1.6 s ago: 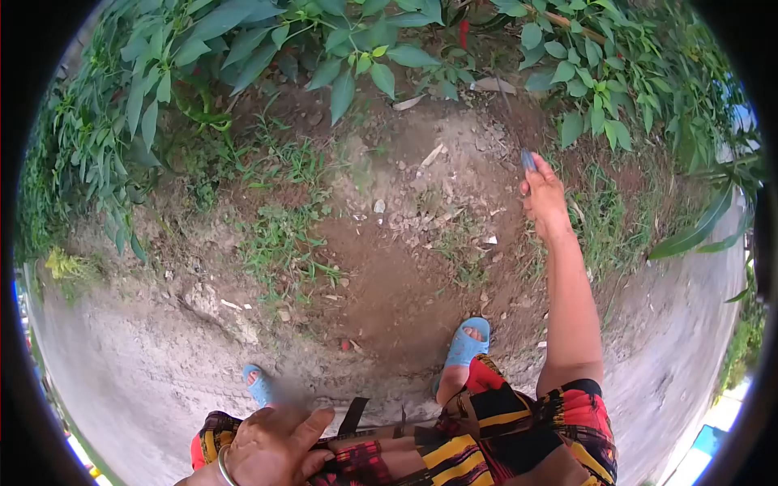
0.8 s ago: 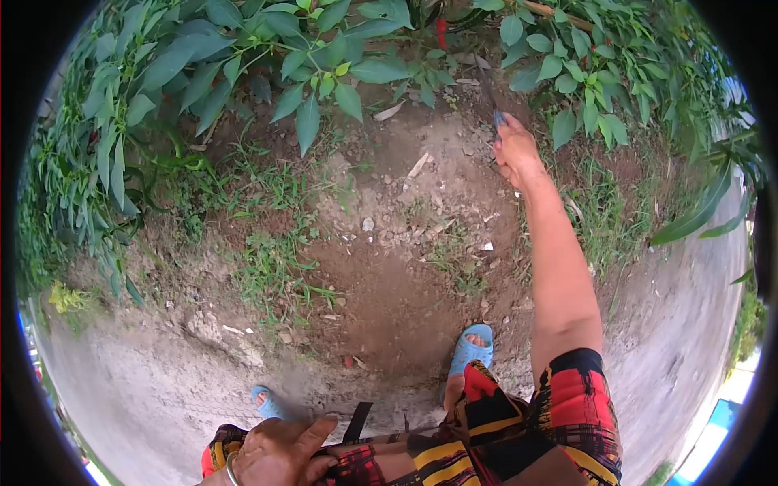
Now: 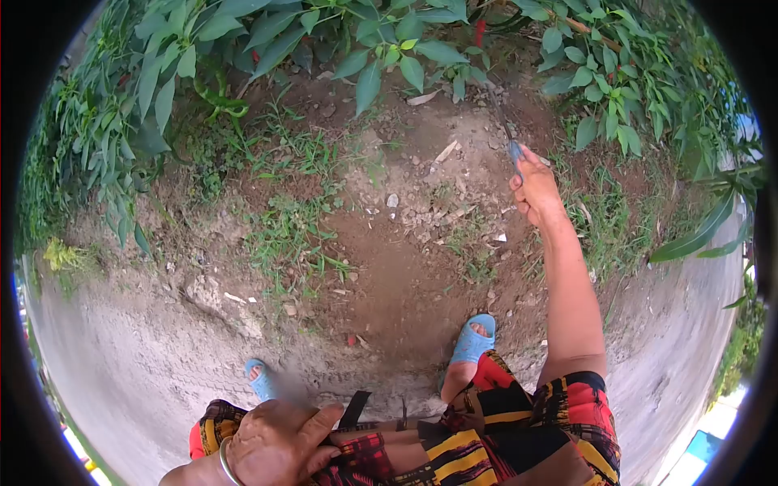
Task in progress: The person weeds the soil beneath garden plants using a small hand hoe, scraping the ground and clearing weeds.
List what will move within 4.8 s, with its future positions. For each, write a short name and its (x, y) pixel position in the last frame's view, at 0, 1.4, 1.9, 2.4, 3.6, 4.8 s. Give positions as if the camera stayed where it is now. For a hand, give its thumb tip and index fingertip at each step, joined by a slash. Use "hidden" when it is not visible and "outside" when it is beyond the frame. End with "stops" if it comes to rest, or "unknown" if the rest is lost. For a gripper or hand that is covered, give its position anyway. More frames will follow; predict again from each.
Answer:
small metal hand hoe: (502, 119) (244, 147) (242, 140) (243, 122) (213, 143) (240, 116)
left hand: (339, 457)/(338, 413) outside outside/(233, 471) (255, 467)/(255, 433) (224, 435)/(222, 394) (227, 444)/(235, 409)
right hand: (516, 158)/(517, 147) (254, 166)/(266, 150) (253, 154)/(265, 136) (249, 143)/(260, 129) (242, 144)/(243, 135) (269, 108)/(273, 98)

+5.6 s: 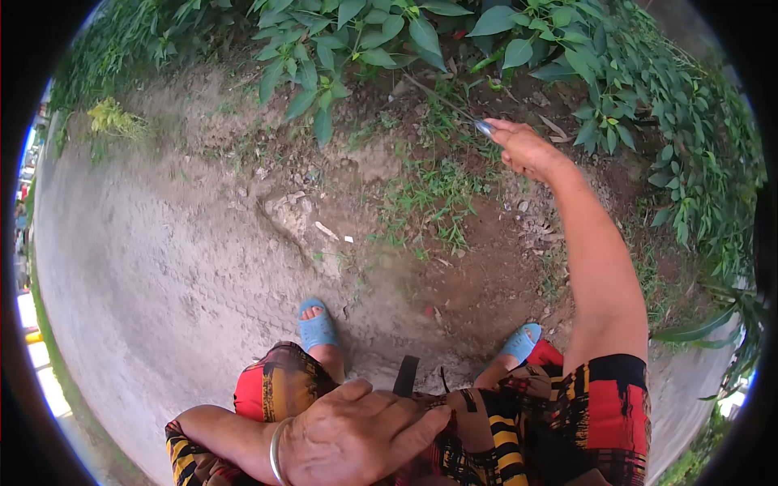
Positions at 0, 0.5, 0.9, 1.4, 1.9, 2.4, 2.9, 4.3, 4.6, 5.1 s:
small metal hand hoe: (452, 106) (542, 174) (542, 181) (466, 101) (519, 133) (549, 155) (539, 177) (505, 189) (564, 210) (489, 173)
left hand: (408, 442)/(452, 409) outside outside/(451, 479) (416, 462)/(457, 434) (409, 468)/(449, 444) (411, 474)/(451, 449) (424, 483)/(464, 461) outside/(438, 468) outside/(433, 468) outside/(443, 467)
right hand: (495, 134)/(485, 122) (561, 224)/(557, 222) (571, 225)/(568, 226) (482, 122)/(491, 134) (557, 177)/(561, 184) (581, 200)/(585, 201) (571, 225)/(574, 229) (548, 239)/(559, 235) (587, 260)/(594, 260) (514, 219)/(525, 224)

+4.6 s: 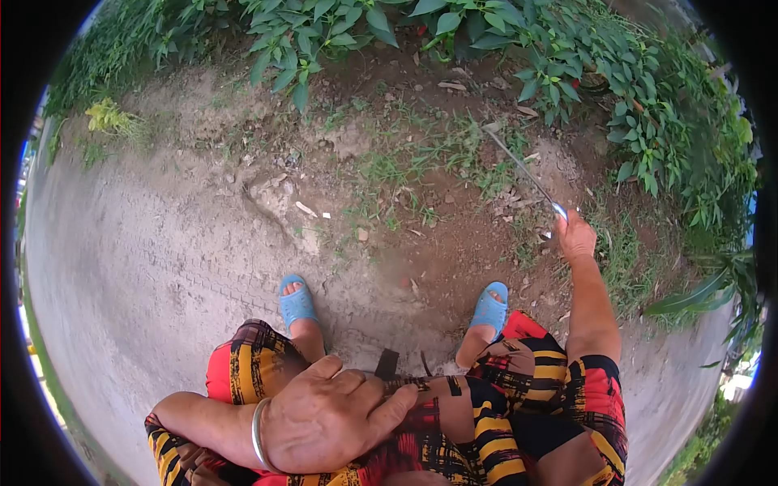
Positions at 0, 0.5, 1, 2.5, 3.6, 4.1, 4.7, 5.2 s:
small metal hand hoe: (528, 174) (448, 137) (479, 151) (472, 146) (417, 130) (436, 149) (436, 160) (437, 157)
left hand: (374, 430)/(401, 392) (382, 426)/(411, 390) (377, 422)/(408, 382) (368, 415)/(397, 382) (377, 417)/(407, 388) stops
right hand: (556, 218)/(565, 220) (474, 176)/(487, 183) (510, 190)/(520, 193) (504, 185)/(514, 188) (446, 166)/(459, 172) (467, 189)/(479, 194) (473, 197)/(485, 198) (474, 199)/(487, 200)

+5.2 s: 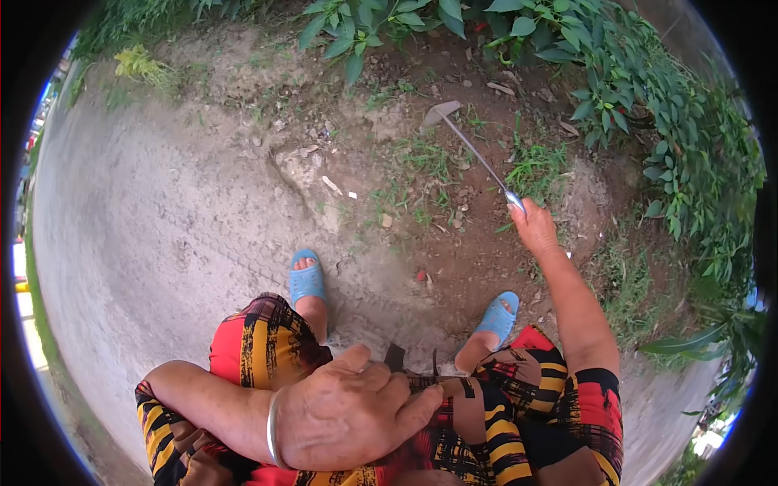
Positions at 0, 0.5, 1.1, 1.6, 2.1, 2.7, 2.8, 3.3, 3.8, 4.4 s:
small metal hand hoe: (479, 158) (465, 140) (495, 173) (476, 148) (481, 160) (472, 159) (498, 176) (463, 163) (503, 185) (498, 191)
left hand: (392, 421)/(426, 391) (394, 421)/(427, 394) (401, 427)/(440, 397) (404, 429)/(436, 399) (384, 427)/(417, 397) (374, 433)/(409, 403) (375, 431)/(408, 400) (392, 436)/(429, 405) (385, 422)/(421, 389) (386, 421)/(418, 390)
right hand: (509, 207)/(520, 210) (495, 187)/(507, 194) (529, 216)/(539, 220) (501, 195)/(514, 199) (511, 207)/(524, 210) (512, 203)/(525, 202) (536, 220)/(549, 220) (506, 202)/(522, 200) (537, 227)/(550, 227) (534, 232)/(547, 233)

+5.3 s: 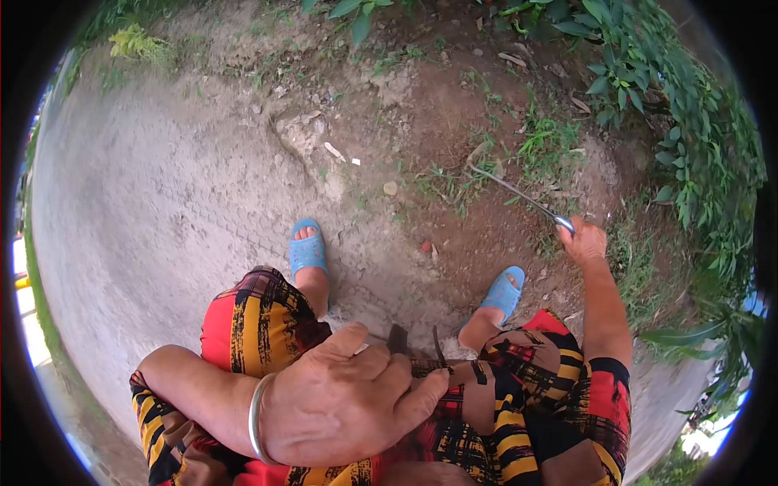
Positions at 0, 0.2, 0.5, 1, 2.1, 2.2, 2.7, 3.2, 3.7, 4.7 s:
small metal hand hoe: (519, 194) (494, 179) (467, 185) (499, 204) (527, 148) (532, 147) (521, 136) (546, 150) (563, 161) (572, 129)
left hand: (391, 408)/(430, 375) (395, 412)/(433, 381) (401, 411)/(437, 381) (405, 409)/(444, 377) (411, 406)/(452, 370) (411, 404)/(453, 371) (414, 406)/(458, 370) (416, 410)/(458, 375) (424, 418)/(470, 381) (427, 422)/(475, 382)
right hand: (558, 227)/(570, 226) (540, 216)/(553, 216) (512, 216)/(527, 213) (546, 227)/(558, 226) (561, 190)/(566, 199) (567, 194)/(570, 199) (551, 180)/(556, 196) (572, 201)/(576, 208) (588, 213)/(594, 218) (576, 169)/(566, 183)

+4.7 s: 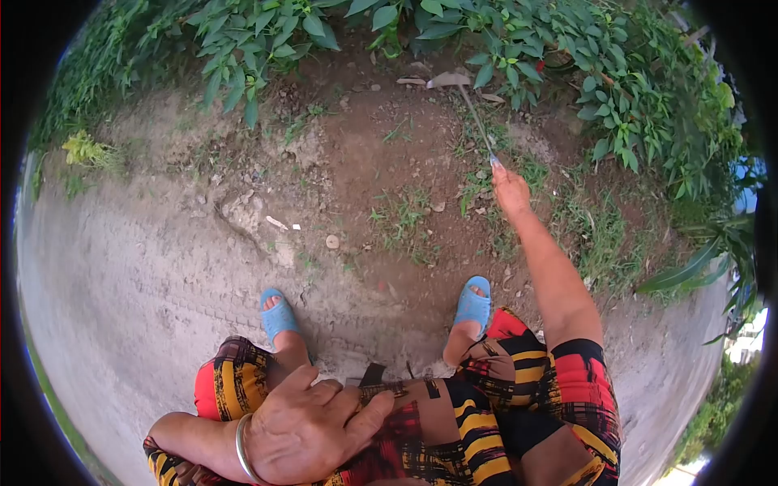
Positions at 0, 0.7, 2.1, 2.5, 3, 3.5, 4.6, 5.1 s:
small metal hand hoe: (480, 126) (409, 147) (350, 94) (352, 116) (332, 114) (362, 119) (321, 114) (333, 112)
left hand: (366, 441)/(392, 399) (343, 438)/(366, 408) (246, 444)/(254, 425) (238, 444)/(250, 425) (239, 443)/(249, 423) (239, 444)/(246, 425) (244, 449)/(246, 413) (242, 450)/(246, 421)
right hand: (495, 164)/(493, 180) (433, 185)/(435, 202) (367, 123)/(369, 138) (367, 147)/(371, 158) (352, 147)/(357, 159) (383, 159)/(390, 171) (350, 127)/(363, 141) (362, 135)/(371, 149)

